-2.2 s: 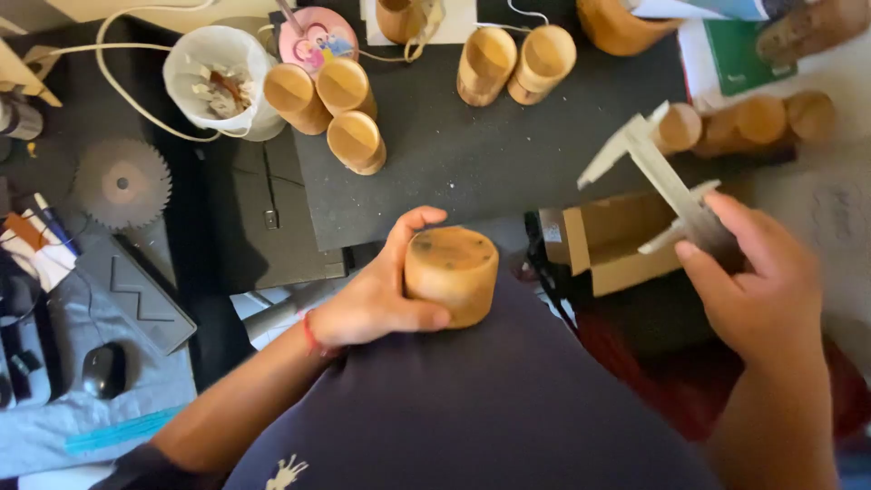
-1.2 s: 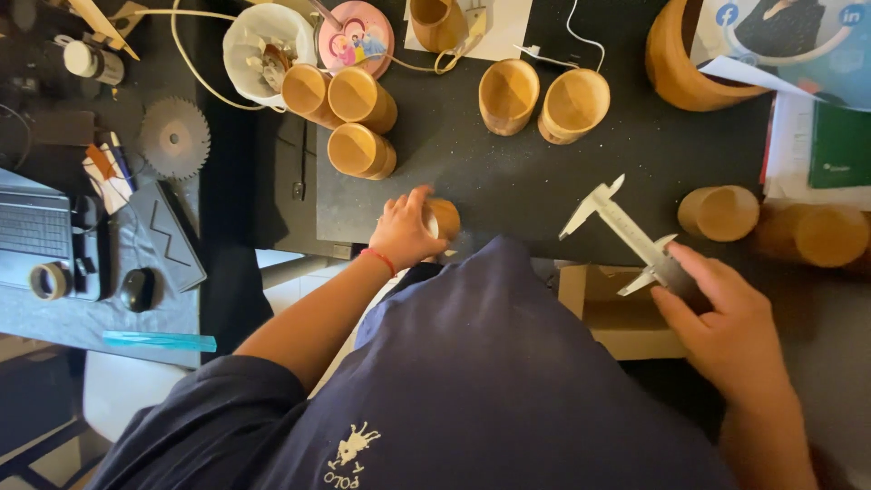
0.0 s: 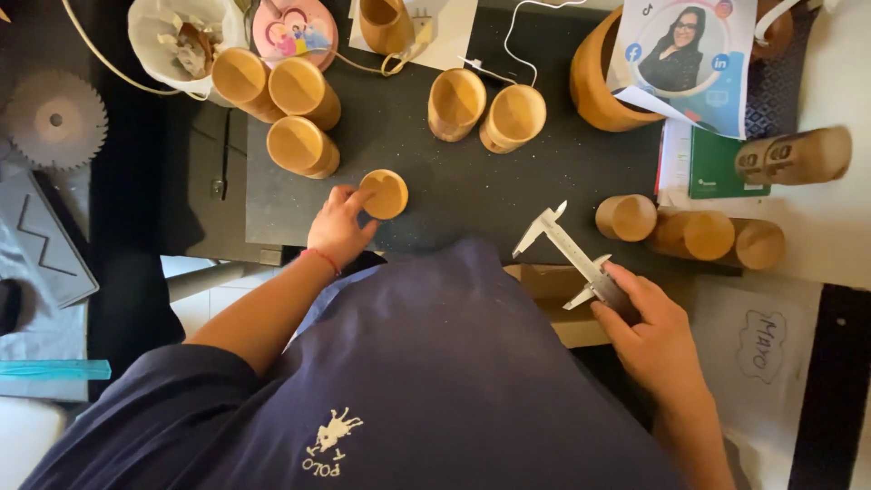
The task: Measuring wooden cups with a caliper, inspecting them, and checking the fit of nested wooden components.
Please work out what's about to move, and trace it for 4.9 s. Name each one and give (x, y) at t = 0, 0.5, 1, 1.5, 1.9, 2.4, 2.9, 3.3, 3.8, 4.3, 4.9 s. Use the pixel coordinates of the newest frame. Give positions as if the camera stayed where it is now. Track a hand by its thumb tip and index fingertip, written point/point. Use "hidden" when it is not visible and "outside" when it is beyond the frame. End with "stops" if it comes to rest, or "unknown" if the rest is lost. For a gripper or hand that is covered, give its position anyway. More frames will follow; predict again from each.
metal vernier caliper: (574, 259) (589, 270) (593, 268) (594, 270) (603, 265) (586, 215) (627, 183) (658, 201) (622, 254) (545, 240) (525, 262)
short light wooden cup: (382, 195) (404, 188) (429, 184) (397, 118) (395, 106) (404, 113) stops
light wooden cup with three holes in its base: (626, 218) (626, 218) (626, 218) (626, 218) (626, 218) (638, 210) (595, 212) (565, 216) (499, 302) (513, 299) (527, 304)
left hand: (373, 224)/(371, 194) (398, 216)/(390, 205) (423, 210)/(415, 200) (400, 145)/(390, 137) (396, 134)/(375, 113) (393, 234)/(393, 220) (461, 248)/(463, 217) (543, 277)/(517, 160) (479, 352)/(499, 251) (485, 340)/(519, 273) (489, 335)/(532, 273)
right hand: (600, 311)/(603, 266) (610, 320)/(617, 279) (615, 321)/(620, 277) (618, 325)/(624, 283) (610, 314)/(623, 288) (606, 250)/(617, 237) (600, 229)/(620, 218) (574, 258)/(614, 238) (640, 300)/(647, 263) (632, 259)/(606, 230) (605, 278)/(568, 245)

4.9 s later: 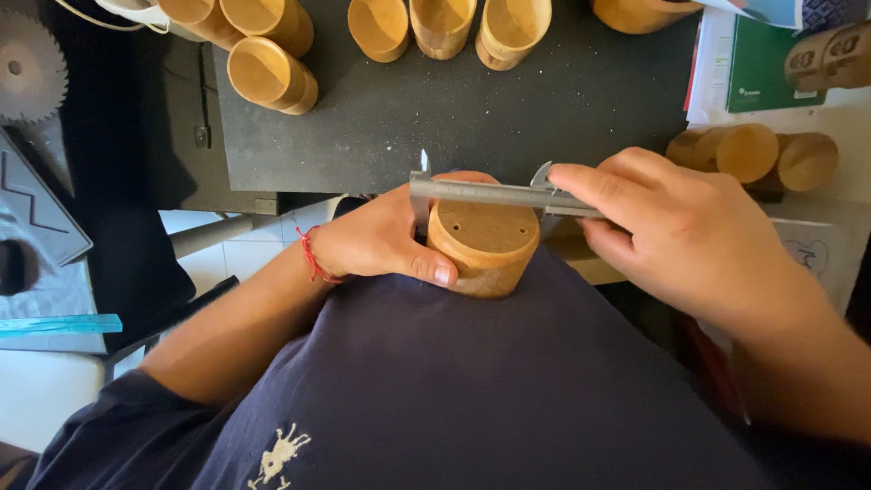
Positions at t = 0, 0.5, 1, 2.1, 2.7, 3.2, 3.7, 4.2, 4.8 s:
metal vernier caliper: (510, 196) (503, 209) (503, 272) (501, 245) (505, 236) (503, 237) (501, 237) (494, 233) (491, 223)
light wooden cup with three holes in its base: (483, 242) (480, 247) (492, 261) (483, 264) (484, 275) (484, 275) (481, 278) (478, 276) (470, 268)
left hand: (452, 282)/(513, 208) (406, 173)/(498, 177) (407, 253)/(503, 195) (405, 227)/(495, 202) (421, 205)/(496, 213) (417, 209)/(492, 222) (415, 223)/(490, 224) (420, 215)/(491, 218) (411, 200)/(484, 214)
right hand: (606, 211)/(560, 172) (590, 222)/(545, 188) (592, 253)/(617, 270) (581, 243)/(555, 228) (587, 249)/(546, 214) (576, 253)/(539, 217) (563, 250)/(534, 214) (557, 240)/(530, 215) (560, 232)/(527, 202)

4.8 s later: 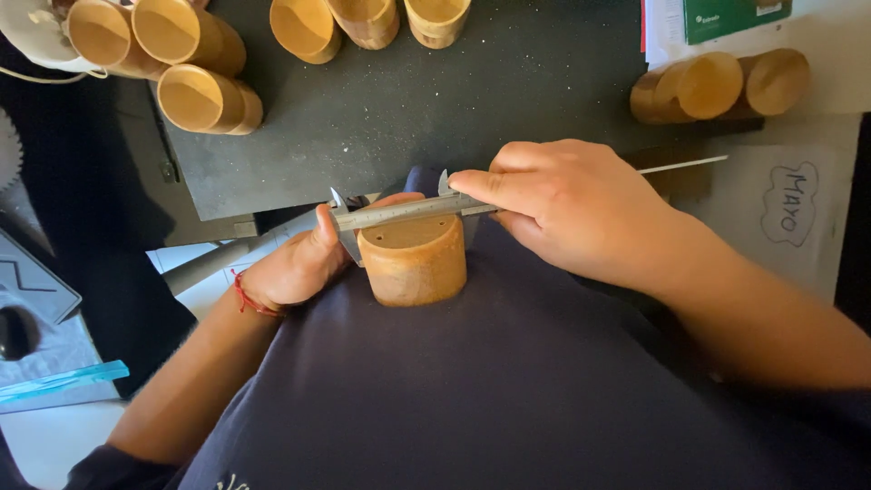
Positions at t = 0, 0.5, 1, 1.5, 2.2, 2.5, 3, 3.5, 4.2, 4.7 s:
metal vernier caliper: (422, 210) (424, 192) (464, 77) (520, 128) (542, 165) (537, 142) (486, 121) (489, 121) (522, 137) (527, 138)
light wooden cup with three holes in its base: (412, 259) (407, 241) (383, 223) (256, 56) (287, 11) (292, 15) (294, 9) (294, 6) (237, 12) (340, 126)
left hand: (324, 204)/(422, 201) (380, 279)/(425, 188) (358, 257)/(406, 174) (249, 63)/(222, 22) (323, 46)/outside (331, 62)/outside (331, 50)/outside (337, 52)/outside (263, 67)/outside (332, 167)/(335, 107)
right hand: (496, 206)/(454, 181) (499, 189)/(451, 159) (532, 114)/(511, 59) (563, 178)/(560, 126) (573, 216)/(578, 167) (560, 193)/(562, 154) (511, 151)/(509, 121) (512, 151)/(510, 123) (537, 176)/(543, 148) (537, 181)/(546, 149)

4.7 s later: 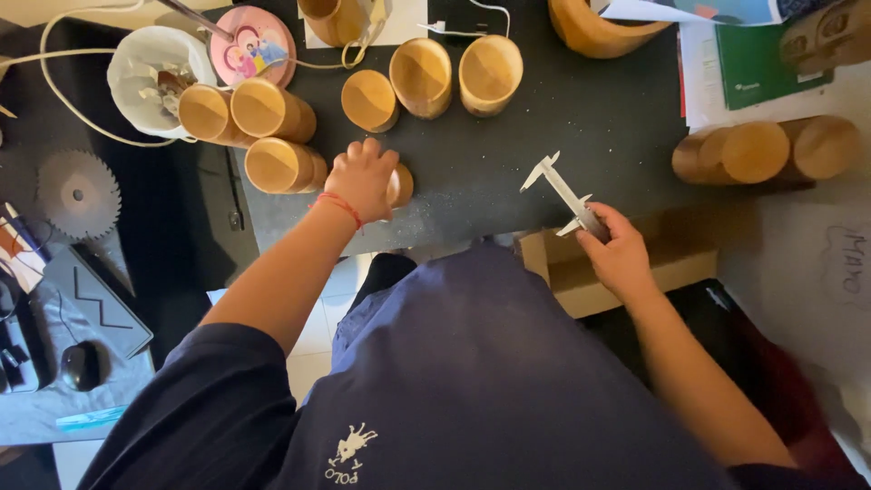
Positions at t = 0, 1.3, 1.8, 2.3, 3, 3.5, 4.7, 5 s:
metal vernier caliper: (568, 196) (573, 212) (566, 205) (568, 203) (577, 212) (575, 204) (681, 178) (703, 157)
light wooden cup with three holes in its base: (392, 184) (389, 182) (389, 182) (367, 165) (344, 123) stops
left hand: (382, 220)/(388, 167) (369, 51)/(380, 59) (360, 90)/(342, 79) (392, 190)/(393, 183) (359, 54)/(366, 70) (375, 64)/(383, 72) (403, 239)/(408, 233) (389, 242)/(393, 236)
right hand: (579, 237)/(587, 206) (585, 248)/(589, 223) (580, 244)/(585, 216) (580, 243)/(587, 213) (590, 249)/(594, 223) (589, 242)/(592, 216) (699, 212)/(715, 194) (726, 193)/(736, 170)

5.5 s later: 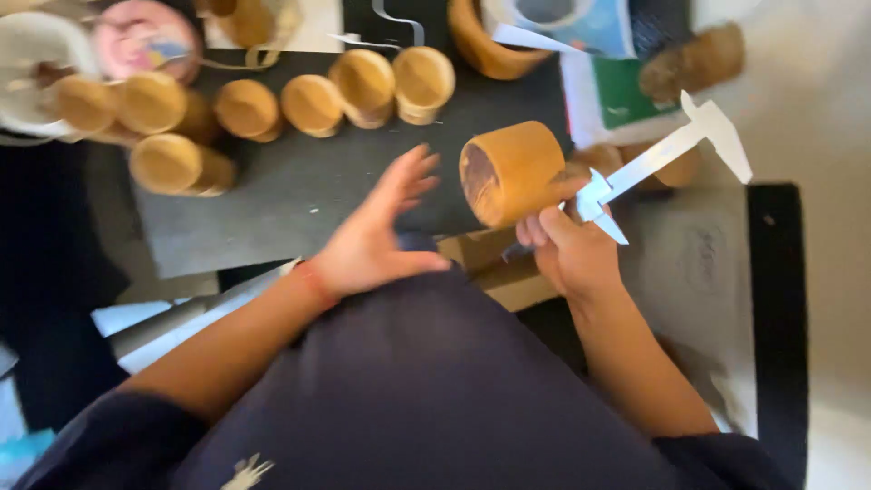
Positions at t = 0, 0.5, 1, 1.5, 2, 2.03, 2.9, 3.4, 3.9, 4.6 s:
metal vernier caliper: (646, 166) (575, 144) (450, 191) (383, 226) (367, 249) (365, 252) (336, 311) (337, 335) (340, 296) (350, 285)
wooden cup with dark-grained base: (513, 174) (361, 236) (305, 324) (331, 312) (326, 308) (324, 308) (285, 294) (268, 299) (291, 303) (316, 323)
left hand: (446, 266)/(420, 150) (381, 301)/(337, 151) (306, 389)/(344, 268) (313, 366)/(374, 264) (310, 357)/(378, 269) (307, 357)/(376, 269) (202, 315)/(330, 245) (202, 355)/(325, 262) (206, 304)/(328, 250) (236, 293)/(342, 264)
right hand: (536, 209)/(557, 205) (492, 197)/(492, 190) (494, 219)/(483, 175) (479, 215)/(434, 195) (454, 239)/(410, 218) (452, 241)/(409, 221) (431, 278)/(410, 275) (444, 311)/(419, 308) (427, 266)/(411, 262) (437, 273)/(390, 254)

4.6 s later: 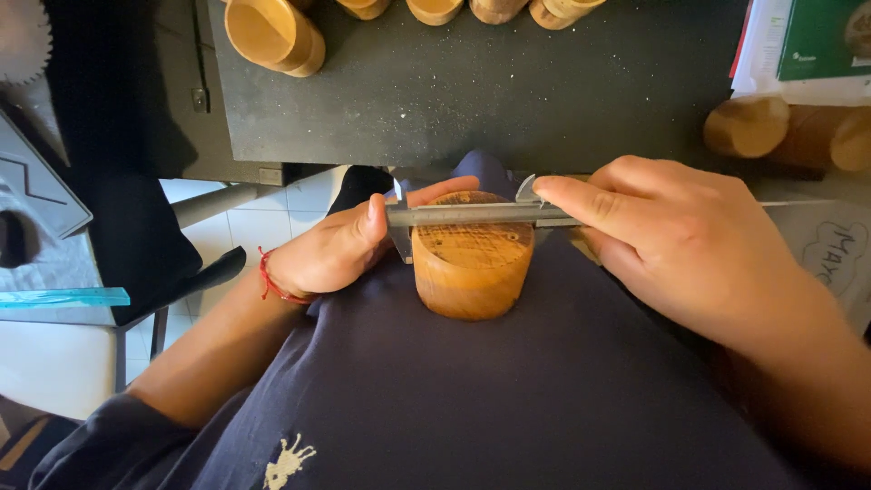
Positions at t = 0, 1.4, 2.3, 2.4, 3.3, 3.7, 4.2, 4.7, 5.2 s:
metal vernier caliper: (490, 214) (483, 236) (492, 232) (489, 231) (585, 92) (648, 141) (650, 189) stops
wooden cup with dark-grained base: (471, 257) (473, 285) (476, 282) (476, 282) (480, 260) (377, 41) outside stops
left hand: (383, 200)/(477, 184) (394, 238)/(479, 211) (404, 234)/(482, 206) (402, 236)/(478, 207) (448, 320)/(488, 182) (399, 87)/outside (377, 15)/outside (377, 18)/outside (376, 16)/outside
right hand: (588, 219)/(541, 184) (575, 236)/(538, 208) (578, 237)/(538, 204) (579, 239)/(537, 205) (658, 161)/(654, 100) (671, 215)/(688, 155) (665, 254)/(685, 205) (671, 253)/(687, 201) (665, 249)/(679, 198)

